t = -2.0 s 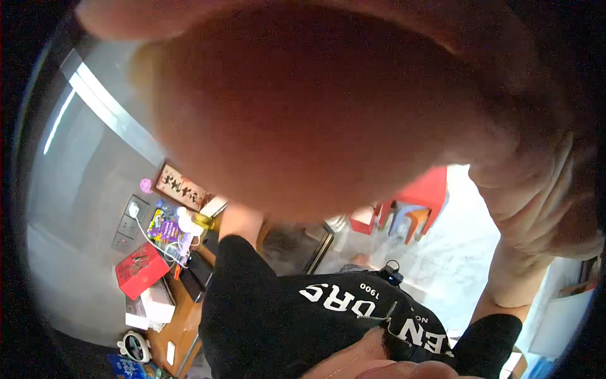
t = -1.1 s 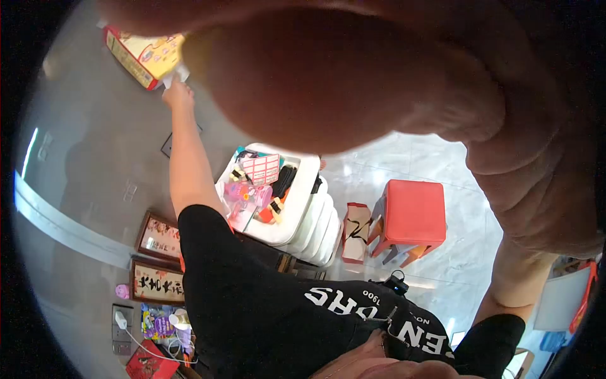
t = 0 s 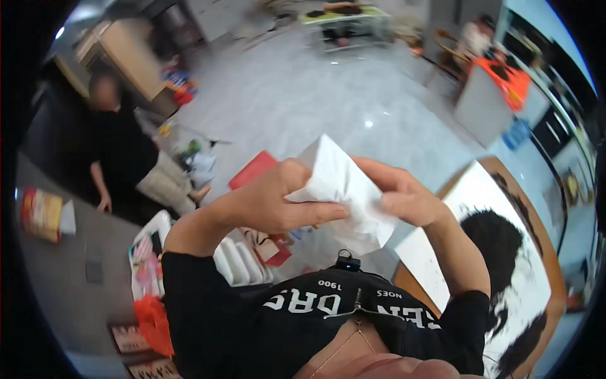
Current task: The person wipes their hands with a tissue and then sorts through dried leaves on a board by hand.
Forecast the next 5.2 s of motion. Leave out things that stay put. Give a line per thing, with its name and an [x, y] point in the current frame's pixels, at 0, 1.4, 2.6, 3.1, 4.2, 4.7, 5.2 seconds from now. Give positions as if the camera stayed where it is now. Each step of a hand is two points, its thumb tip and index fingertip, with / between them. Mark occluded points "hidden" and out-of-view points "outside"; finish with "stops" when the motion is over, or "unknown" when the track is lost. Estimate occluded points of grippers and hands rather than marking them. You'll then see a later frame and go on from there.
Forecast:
white paper tissue: [343, 191] [552, 332] outside outside outside [496, 301] [503, 368]
left hand: [338, 217]/[324, 219] [464, 303]/[466, 290] [475, 298]/[478, 297] [472, 301]/[473, 302] [462, 304]/[467, 306] [470, 306]/[487, 290] [473, 337]/[477, 332]
right hand: [370, 185]/[339, 169] [534, 320]/[519, 321] outside outside outside [508, 302]/[512, 291] [515, 361]/[513, 362]

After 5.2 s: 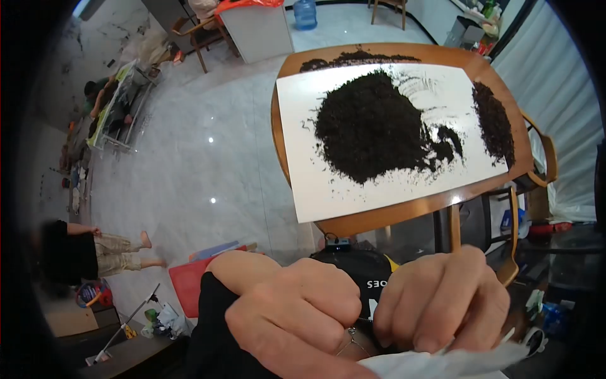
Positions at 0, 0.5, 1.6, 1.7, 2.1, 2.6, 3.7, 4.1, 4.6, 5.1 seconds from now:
white paper tissue: [445, 364] [427, 372] [450, 331] [452, 325] [485, 347] [484, 373] [399, 199] [416, 223] [469, 332] outside
left hand: [355, 348]/[358, 337] [352, 353]/[340, 368] [356, 323]/[345, 319] [354, 322]/[343, 319] [371, 325]/[377, 333] [374, 306]/[384, 314] [321, 179]/[341, 182] [346, 169]/[359, 175] [354, 186]/[359, 183] [339, 198]/[347, 196]
right hand: [459, 352]/[455, 356] [486, 359]/outside [506, 305]/[457, 339] [510, 307]/[460, 339] [520, 344]/[469, 361] [505, 352]/[465, 361] [413, 189]/[405, 182] [398, 216]/[395, 213] [458, 316]/[455, 316] [481, 358]/[473, 364]

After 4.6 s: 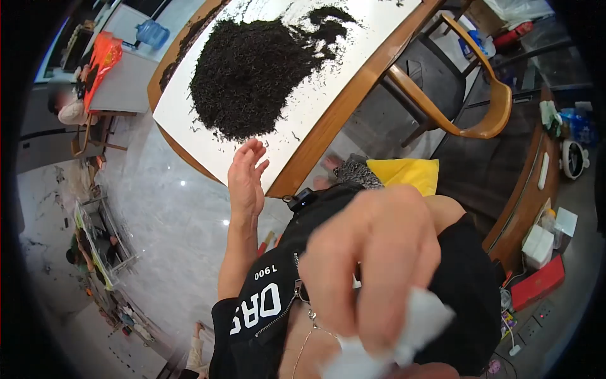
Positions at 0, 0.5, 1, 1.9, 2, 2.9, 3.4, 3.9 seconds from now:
white paper tissue: [402, 336] [451, 374] [430, 361] outside outside outside outside outside
left hand: [245, 152]/[253, 141] [244, 174]/[252, 163] [238, 173]/[245, 162] [319, 39]/[325, 37] unknown
right hand: [367, 309]/[361, 311] outside outside unknown

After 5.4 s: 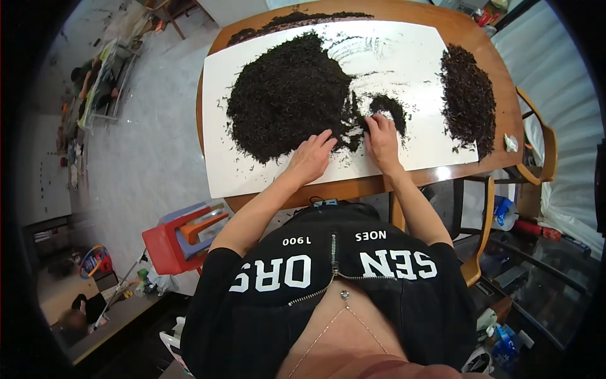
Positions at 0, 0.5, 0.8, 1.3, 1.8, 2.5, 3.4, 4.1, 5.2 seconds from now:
small pile of dark dried leaves: [384, 114] [385, 114] [381, 118] [373, 119] [381, 122] stops
left hand: [326, 154]/[330, 142] [318, 150]/[320, 140] [327, 152]/[329, 144] [312, 156]/[313, 145] [316, 134]/[316, 125] [310, 139]/[314, 133] [306, 159]/[312, 149] [306, 157]/[311, 143] [305, 169]/[309, 154]
right hand: [371, 131]/[367, 120] [387, 126]/[381, 118] [389, 102]/[385, 93] [379, 105]/[372, 97] [341, 107]/[335, 96] [353, 123]/[345, 115] [341, 137]/[334, 128] [341, 158]/[343, 144] [349, 132]/[346, 126]

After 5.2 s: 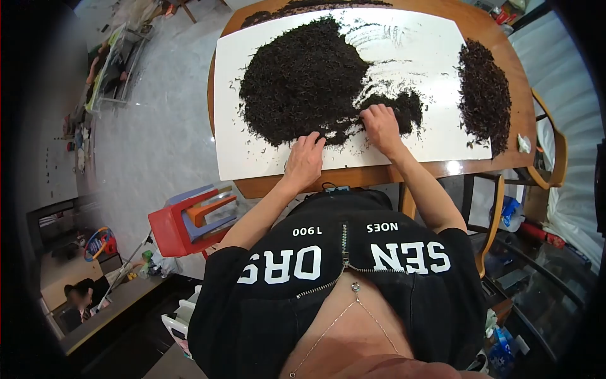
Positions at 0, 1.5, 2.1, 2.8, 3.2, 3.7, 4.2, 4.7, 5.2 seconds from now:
left hand: [319, 153]/[323, 139] [300, 186]/[287, 162] [327, 160]/[331, 141] [290, 146]/[295, 142] [306, 143]/[312, 134] [324, 142]/[329, 133] [318, 134]/[324, 123] [310, 138]/[315, 127] [330, 144]/[335, 132]
right hand: [365, 119]/[362, 113] [373, 136]/[368, 124] [357, 151]/[350, 141] [334, 156]/[327, 141] [360, 128]/[356, 115] [356, 117]/[350, 105] [353, 115]/[348, 107] [361, 109]/[356, 102] [350, 124]/[349, 119]

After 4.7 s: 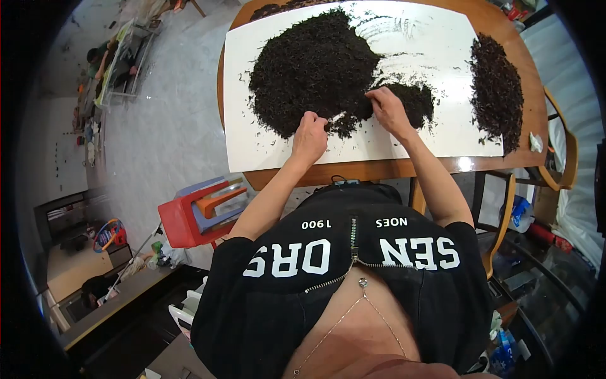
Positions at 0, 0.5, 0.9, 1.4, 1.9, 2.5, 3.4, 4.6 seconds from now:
left hand: [321, 130]/[325, 119] [340, 137]/[346, 125] [324, 137]/[328, 124] [332, 136]/[335, 121] [334, 137]/[338, 120] [331, 135]/[331, 119] [322, 140]/[323, 127] [325, 143]/[328, 132]
right hand: [372, 102]/[367, 95] [360, 117]/[359, 112] [358, 115]/[357, 108] [361, 106]/[359, 99] [366, 112]/[364, 106] [382, 109]/[380, 105] [373, 102]/[371, 97] [367, 130]/[368, 127]

